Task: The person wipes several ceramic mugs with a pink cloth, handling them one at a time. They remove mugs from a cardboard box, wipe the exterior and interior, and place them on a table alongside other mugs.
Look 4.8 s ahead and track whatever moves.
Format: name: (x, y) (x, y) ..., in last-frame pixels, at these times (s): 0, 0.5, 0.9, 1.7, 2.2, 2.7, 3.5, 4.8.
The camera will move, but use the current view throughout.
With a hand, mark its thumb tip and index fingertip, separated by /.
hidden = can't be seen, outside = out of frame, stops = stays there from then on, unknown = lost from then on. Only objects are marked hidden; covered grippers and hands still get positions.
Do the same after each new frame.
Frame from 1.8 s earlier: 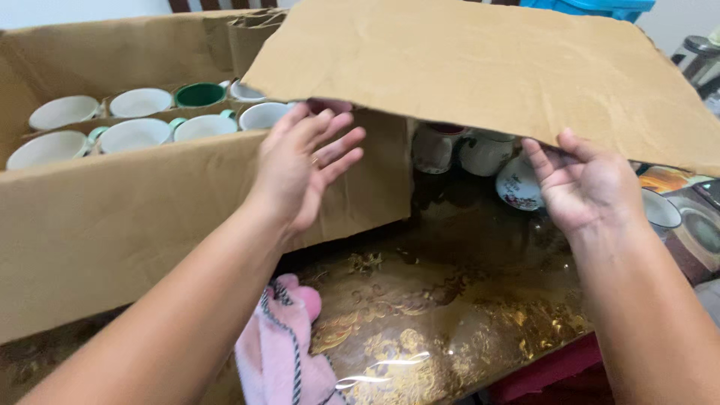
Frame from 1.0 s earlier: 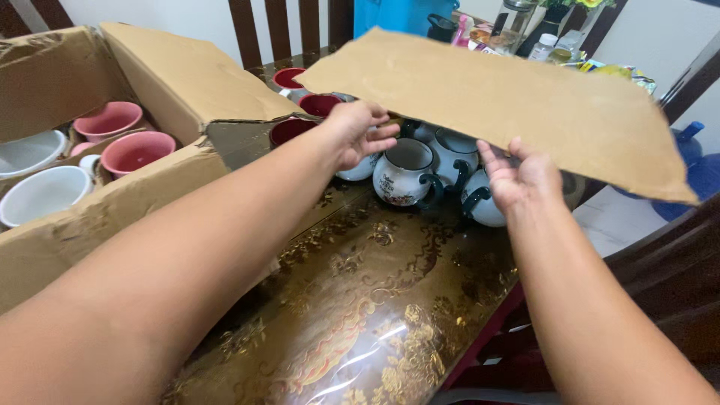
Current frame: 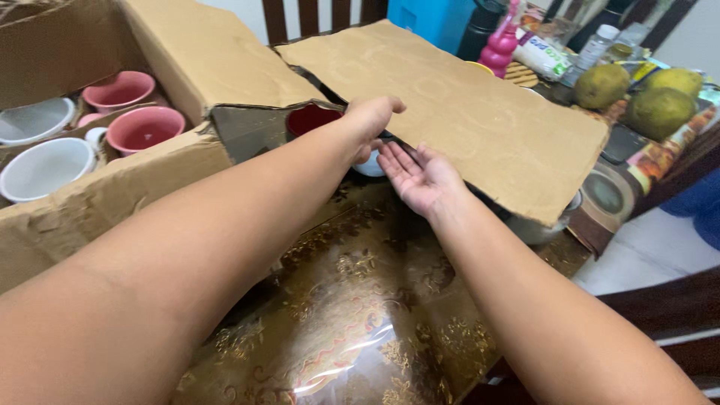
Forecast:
flat cardboard sheet: (444, 113) (438, 123) (315, 140) stops
left hand: (399, 102)/(382, 111) (386, 125)/(374, 131) (383, 180)/(363, 119) outside outside outside outside (162, 229)/(169, 160)
right hand: (422, 146)/(397, 143) (402, 161)/(380, 159) (403, 181)/(388, 182) (111, 362)/(92, 277) outside outside outside (135, 180)/(154, 182)

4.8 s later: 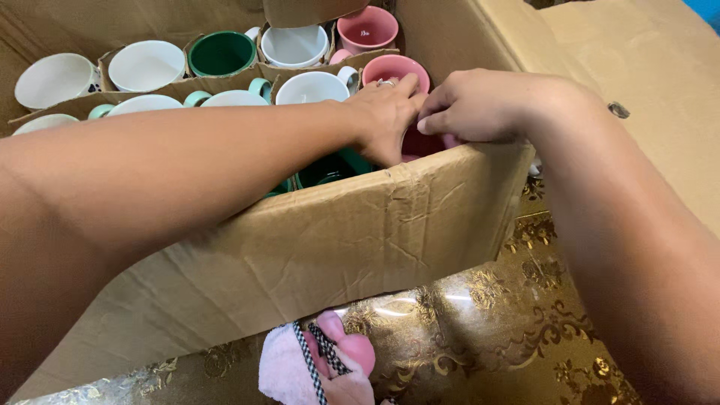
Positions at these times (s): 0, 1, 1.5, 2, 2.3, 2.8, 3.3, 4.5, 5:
open cardboard box of mugs: (270, 191) (270, 191) (270, 191) (270, 191) (270, 191) (270, 191) (221, 147) (220, 158) (208, 159)
pink mug with white lettering: (428, 139) (416, 91) (294, 75) (289, 361) (292, 392) outside (311, 403) outside outside
left hand: (407, 175)/(426, 107) (396, 139)/(411, 5) (293, 118)/outside outside/(253, 233) outside/(270, 294) outside/(271, 316) (247, 288)/(190, 214) (253, 240)/(197, 166) (245, 239)/(187, 168)
right hand: (425, 129)/(425, 131) (441, 130)/(415, 94) (345, 208)/outside outside/(296, 236) outside/(293, 311) outside/(290, 338) outside/(312, 329) outside/(330, 338) outside/(327, 339)

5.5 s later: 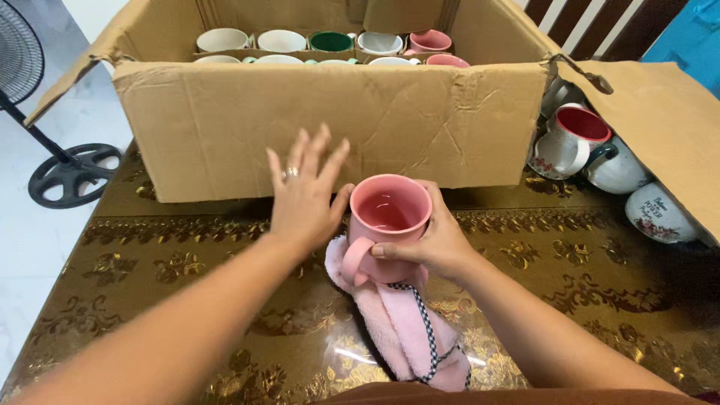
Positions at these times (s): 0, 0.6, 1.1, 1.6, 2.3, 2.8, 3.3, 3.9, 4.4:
pink mug with white lettering: (388, 227) (363, 229) (323, 245) (325, 252) (373, 251) (389, 241) (376, 249) (401, 239) (389, 244)
pink cloth with checkered trim: (405, 321) (405, 321) (405, 321) (422, 307) (443, 250) (461, 303) (455, 243) (459, 262) (427, 246)
left hand: (352, 187)/(346, 139) (304, 219)/(325, 249) (262, 204)/(271, 233) (266, 216)/(268, 242) (331, 214)/(339, 233) (338, 214)/(348, 238) (341, 212)/(360, 229) (344, 207)/(357, 231) (339, 208)/(348, 233)
right hand: (377, 252)/(400, 183) (350, 242)/(380, 179) (375, 231)/(395, 191) (450, 255)/(455, 246) (382, 270)/(368, 245) (439, 210)/(426, 195) (401, 255)/(387, 211) (437, 184)/(424, 192) (403, 218)/(430, 176)

